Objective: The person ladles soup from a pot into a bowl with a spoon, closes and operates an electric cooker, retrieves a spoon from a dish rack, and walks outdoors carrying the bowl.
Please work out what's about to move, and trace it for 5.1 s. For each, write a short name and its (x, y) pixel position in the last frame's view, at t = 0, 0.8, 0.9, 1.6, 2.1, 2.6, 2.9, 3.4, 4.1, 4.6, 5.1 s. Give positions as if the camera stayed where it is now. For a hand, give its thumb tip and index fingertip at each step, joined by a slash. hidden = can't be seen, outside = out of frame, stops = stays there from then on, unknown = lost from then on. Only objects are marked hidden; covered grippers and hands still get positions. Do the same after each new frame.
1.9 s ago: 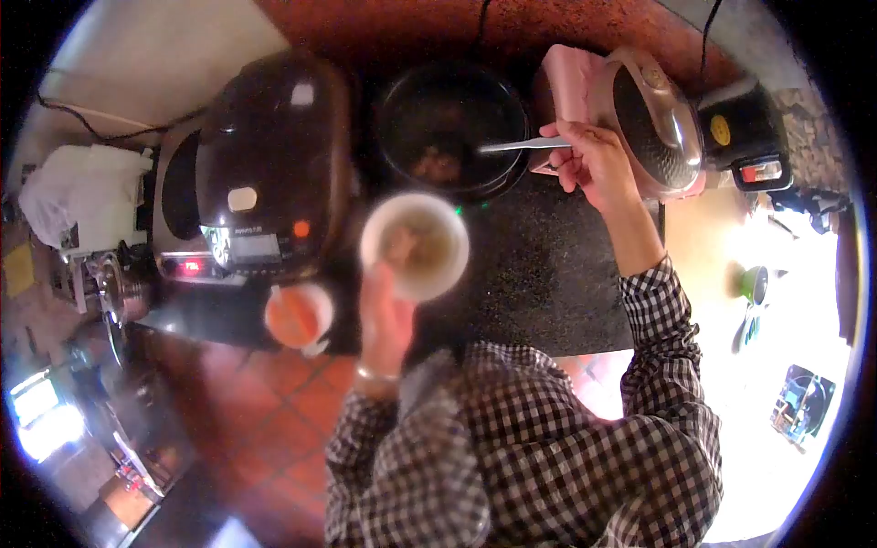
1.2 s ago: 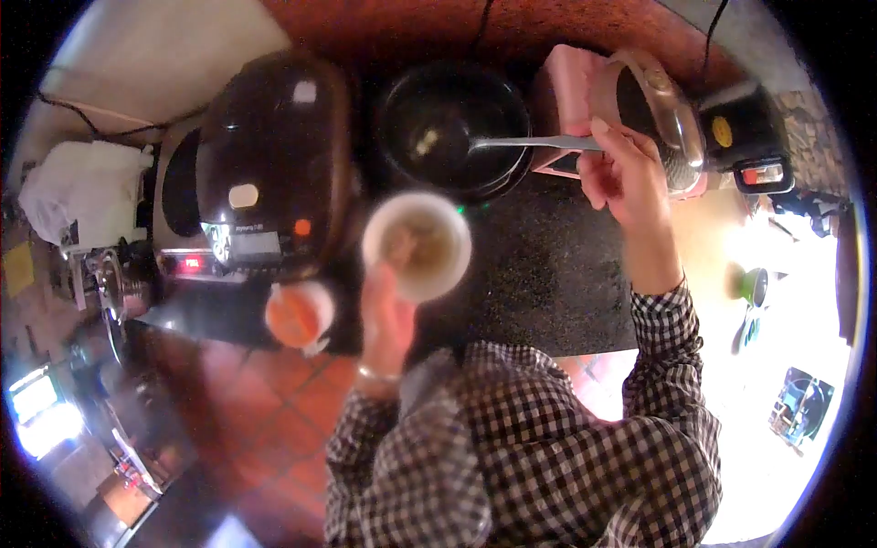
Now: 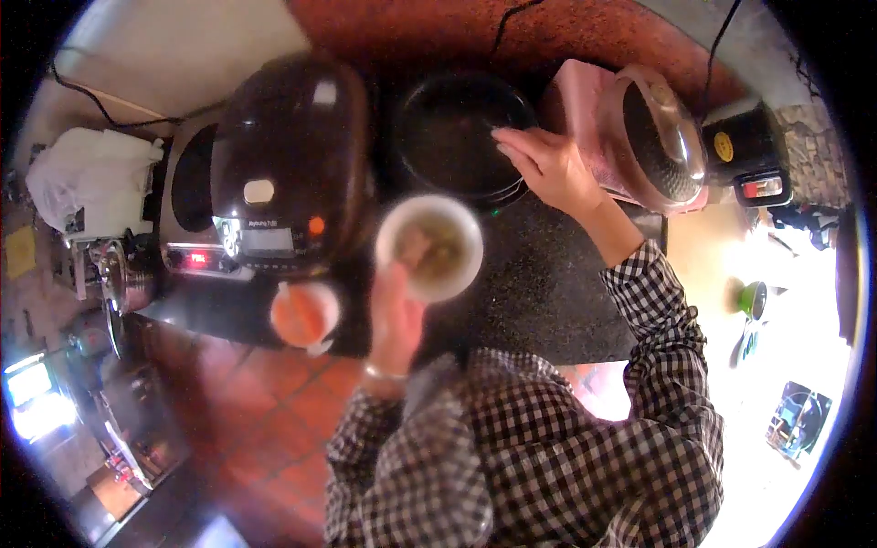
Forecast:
metal ladle: (493, 132) (514, 126) (514, 124) (516, 130) (507, 160) (523, 158) (529, 159) (520, 164) (497, 183) (506, 140) (499, 160)
left hand: (392, 263)/(410, 234) (394, 272)/(391, 252) (393, 272)/(395, 252) (387, 267)/(403, 241) (389, 269)/(405, 242) (389, 267)/(408, 239) (389, 267)/(407, 240) (391, 264)/(410, 237) (380, 258)/(400, 227) (375, 256)/(397, 223) (374, 264)/(395, 235)
right hand: (509, 147)/(501, 131) (543, 127)/(531, 123) (538, 127)/(527, 122) (556, 136)/(542, 129) (539, 159)/(528, 160) (565, 156)/(555, 160) (571, 154)/(561, 156) (571, 147)/(559, 157) (592, 168)/(570, 173) (568, 175)/(555, 161) (516, 153)/(506, 155)

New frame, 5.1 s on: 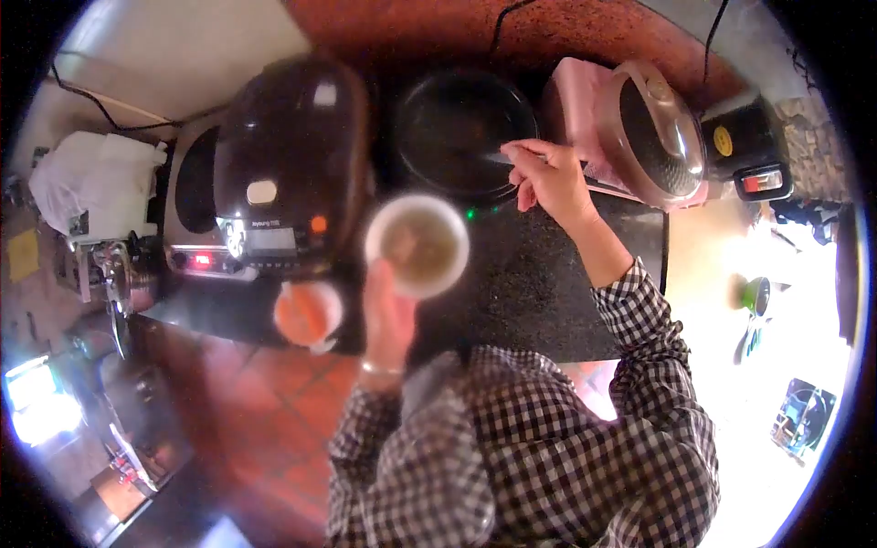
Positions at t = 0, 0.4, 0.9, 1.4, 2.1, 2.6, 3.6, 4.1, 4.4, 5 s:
metal ladle: (496, 158) (498, 150) (516, 124) (517, 136) (519, 133) (516, 137) (500, 146) (505, 141) (490, 179) (483, 180)
right hand: (513, 151)/(503, 153) (554, 143)/(536, 144) (542, 157)/(537, 140) (539, 149)/(532, 142) (547, 135)/(539, 131) (568, 127)/(553, 130) (562, 135)/(542, 139) (585, 132)/(563, 137) (591, 157)/(566, 165) (583, 192)/(561, 182)

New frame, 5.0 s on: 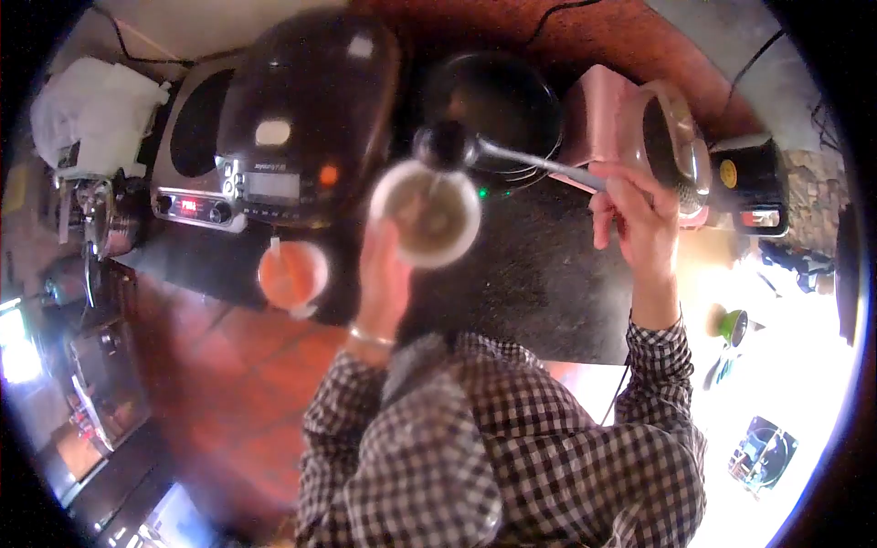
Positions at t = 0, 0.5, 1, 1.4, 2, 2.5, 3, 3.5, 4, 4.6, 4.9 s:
white soup bowl: (426, 214) (432, 209) (437, 208) (448, 198) (448, 200) (438, 200) (424, 205) (423, 206) (421, 207) (414, 213) (411, 220)
metal ladle: (518, 156) (559, 115) (555, 134) (551, 133) (561, 129) (538, 132) (513, 161) (552, 137) (577, 144) (524, 195) (565, 140)
right hand: (614, 185)/(593, 172) (589, 145)/(583, 130) (583, 132)/(577, 137) (607, 125)/(589, 132) (603, 131)/(589, 131) (624, 131)/(602, 136) (607, 201)/(592, 176) (589, 142)/(579, 137) (624, 139)/(600, 141) (585, 231)/(574, 211) (596, 156)/(591, 141)

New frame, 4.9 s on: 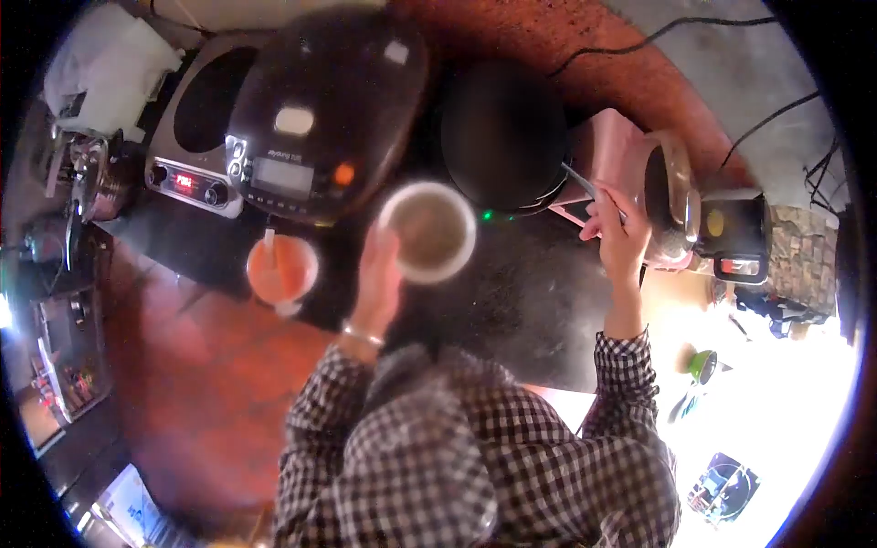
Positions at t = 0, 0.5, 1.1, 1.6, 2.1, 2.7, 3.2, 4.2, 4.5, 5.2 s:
white soup bowl: (428, 233) (416, 239) (422, 234) (407, 254) (400, 280) stops
metal ladle: (575, 177) (572, 184) (539, 216) (484, 247) (567, 171) (593, 173) (495, 228) (357, 213) (366, 197) (399, 165)
pink and black cooker lid: (663, 196) (663, 196) (663, 196) (663, 196) (663, 196) (663, 196) (663, 196) (671, 200) (596, 186) (511, 133)
left hand: (387, 231)/(392, 215) (377, 241)/(386, 226) (384, 235)/(394, 221) (368, 254)/(381, 245) (365, 276)/(375, 274) (353, 275)/(348, 264) (523, 279)/(533, 265) (363, 262)/(381, 268) (370, 249)/(389, 258) (413, 221)/(415, 211)
right hand: (602, 196)/(599, 182) (610, 185)/(592, 181) (614, 230)/(595, 221) (545, 292)/(537, 273) (600, 234)/(599, 213) (617, 240)/(621, 220) (517, 316)/(536, 285) (696, 208)/(711, 193) (638, 205)/(655, 177) (532, 121)/(547, 91)

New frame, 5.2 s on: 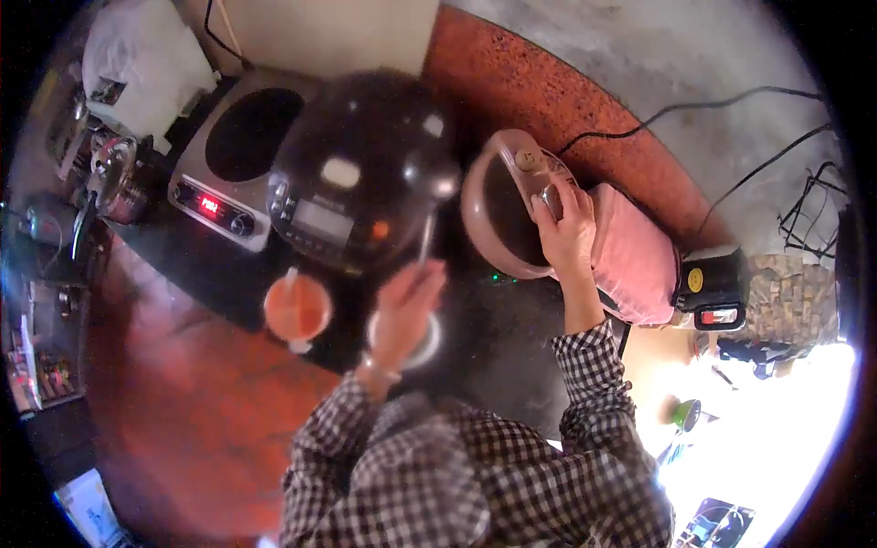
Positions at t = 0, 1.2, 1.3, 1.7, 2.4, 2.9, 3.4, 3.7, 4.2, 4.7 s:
metal ladle: (429, 226) (469, 193) (465, 185) (472, 172) (471, 177) (468, 180) (461, 176) (460, 175) (468, 176) (533, 124)
pink and black cooker lid: (521, 205) (517, 205) (515, 205) (518, 206) (512, 207) (508, 208) stops
left hand: (437, 276)/(439, 268) (471, 238)/(462, 212) (470, 232)/(461, 204) (471, 225)/(464, 197) (471, 225)/(465, 197) (473, 227)/(464, 202) (470, 225)/(462, 200) (468, 229)/(460, 204) (473, 222)/(464, 198) (518, 172)/(517, 153)
right hand: (541, 197)/(555, 172) (530, 200)/(544, 174) (533, 203)/(544, 176) (570, 201)/(568, 189) (573, 204)/(559, 197) (560, 194)/(567, 179) stops

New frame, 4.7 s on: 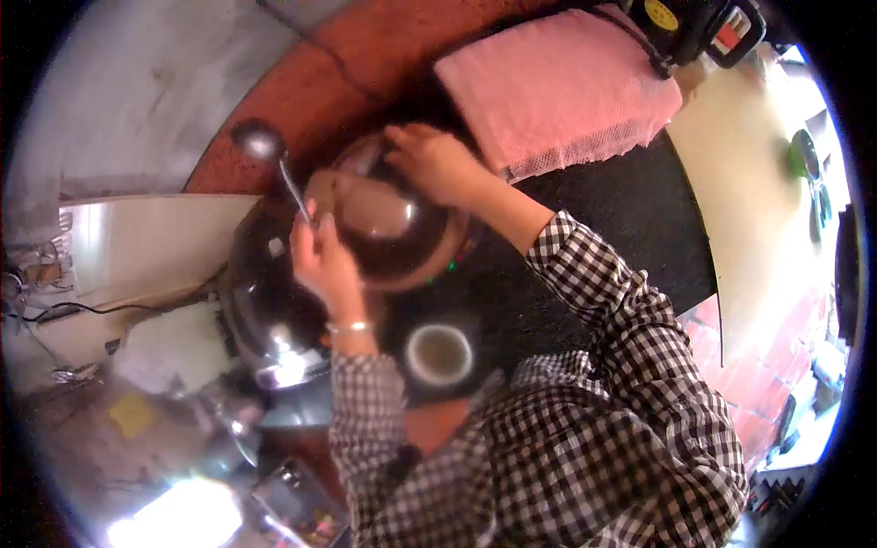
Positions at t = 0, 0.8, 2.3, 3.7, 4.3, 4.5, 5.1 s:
metal ladle: (288, 178) (316, 162) (308, 215) (314, 247) (321, 241) (322, 233) (386, 278)
pink and black cooker lid: (384, 212) (385, 212) (384, 210) (377, 213) (380, 212) (389, 207) (355, 257)
left hand: (326, 217)/(313, 203) (326, 211)/(319, 191) (341, 248)/(333, 241) (348, 265)/(343, 252) (352, 266)/(340, 248) (351, 260)/(342, 244) (428, 334)/(420, 323)
right hand: (393, 157)/(392, 133) (390, 158)/(387, 130) (396, 155)/(388, 129) (367, 216)/(353, 199) (355, 205)/(358, 167) (359, 197)/(368, 164) (402, 331)/(393, 314)

